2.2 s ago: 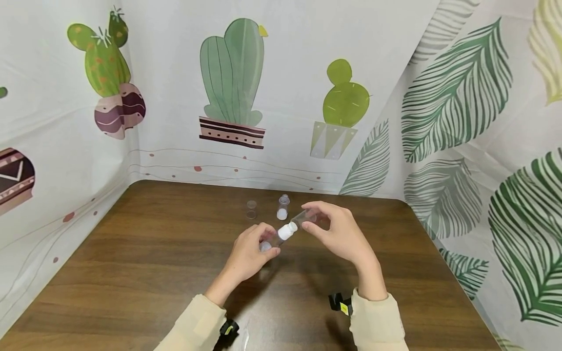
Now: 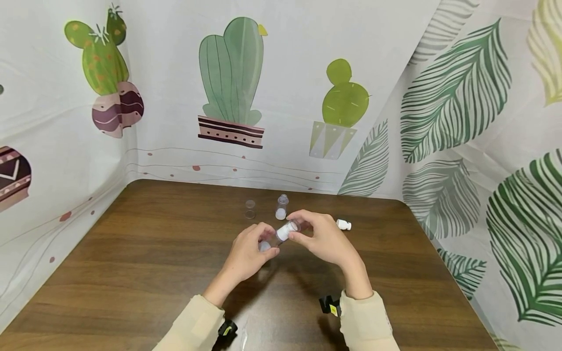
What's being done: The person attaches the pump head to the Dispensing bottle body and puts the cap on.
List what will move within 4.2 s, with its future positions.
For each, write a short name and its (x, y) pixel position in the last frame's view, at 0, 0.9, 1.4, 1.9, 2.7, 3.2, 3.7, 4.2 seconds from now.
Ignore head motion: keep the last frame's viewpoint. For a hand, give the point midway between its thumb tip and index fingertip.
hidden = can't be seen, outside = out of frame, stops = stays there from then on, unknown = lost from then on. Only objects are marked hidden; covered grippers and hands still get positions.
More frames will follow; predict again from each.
clear bottle with white pump top: (277, 239) (276, 238) (275, 238) (274, 236) (241, 202) (231, 195) (228, 193) (224, 194)
clear plastic cap: (291, 228) (290, 229) (289, 229) (287, 228) (246, 188) (233, 180) (228, 178) (224, 179)
left hand: (278, 244) (279, 244) (279, 244) (276, 241) (245, 207) (234, 200) (230, 196) (226, 197)

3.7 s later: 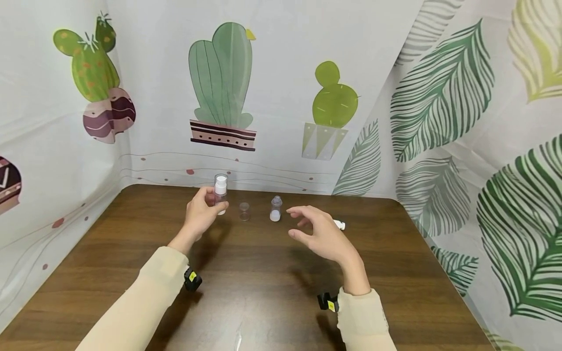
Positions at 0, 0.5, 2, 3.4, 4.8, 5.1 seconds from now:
clear plastic cap: (220, 180) (217, 182) (211, 189) stops
left hand: (223, 198) (219, 200) (214, 204) (247, 200) (277, 205) (280, 206)
right hand: (290, 224) (289, 225) (292, 224) (317, 210) (334, 203) (333, 203)

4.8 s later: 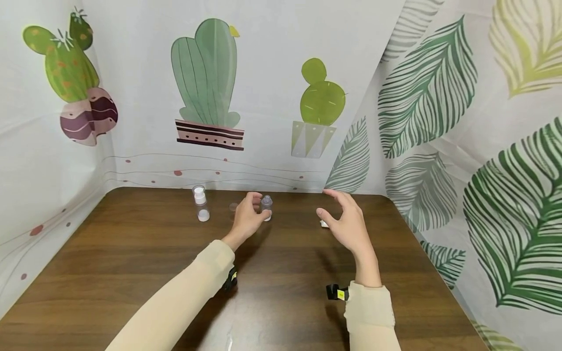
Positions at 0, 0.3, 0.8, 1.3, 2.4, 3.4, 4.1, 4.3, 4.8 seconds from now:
clear dispensing bottle body: (267, 207) (267, 206) (266, 207) (266, 206) (257, 207) (243, 218) (240, 221) stops
left hand: (267, 205) (270, 205) (271, 207) (270, 209) (263, 210) (248, 221) (246, 224) stops

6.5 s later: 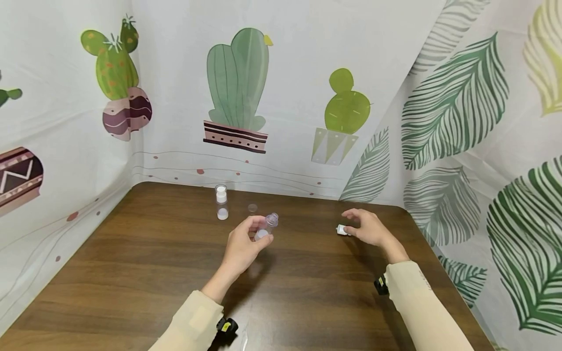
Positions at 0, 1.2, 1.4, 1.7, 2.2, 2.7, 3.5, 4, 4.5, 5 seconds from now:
clear dispensing bottle body: (268, 226) (268, 227) (267, 227) (267, 227) (267, 227) (269, 228) (271, 230) (272, 232) stops
white pump head: (342, 230) (343, 230) (344, 229) (342, 226) (334, 221) (330, 215) (311, 212) (301, 213) (296, 216) (294, 219)
left hand: (272, 230) (272, 231) (272, 231) (272, 231) (272, 231) (273, 232) (275, 234) (277, 236) stops
right hand: (346, 222) (345, 232) (346, 232) (344, 229) (336, 223) (332, 218) (311, 216) (301, 216) (296, 219) (294, 223)

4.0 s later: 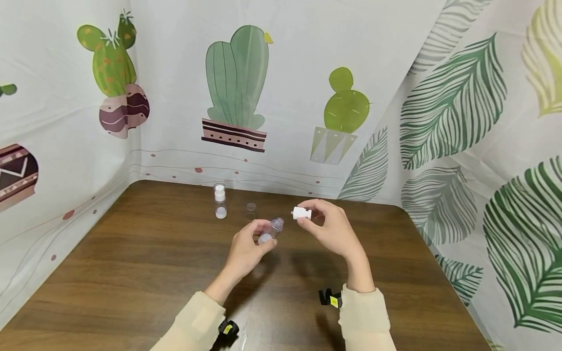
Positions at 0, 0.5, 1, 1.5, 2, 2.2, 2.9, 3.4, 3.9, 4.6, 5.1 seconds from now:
white pump head: (301, 213) (296, 215) (293, 219) (290, 222) (289, 225) stops
right hand: (300, 216) (295, 219) (293, 222) (290, 224) (287, 229) (287, 229) (291, 224) (290, 230) stops

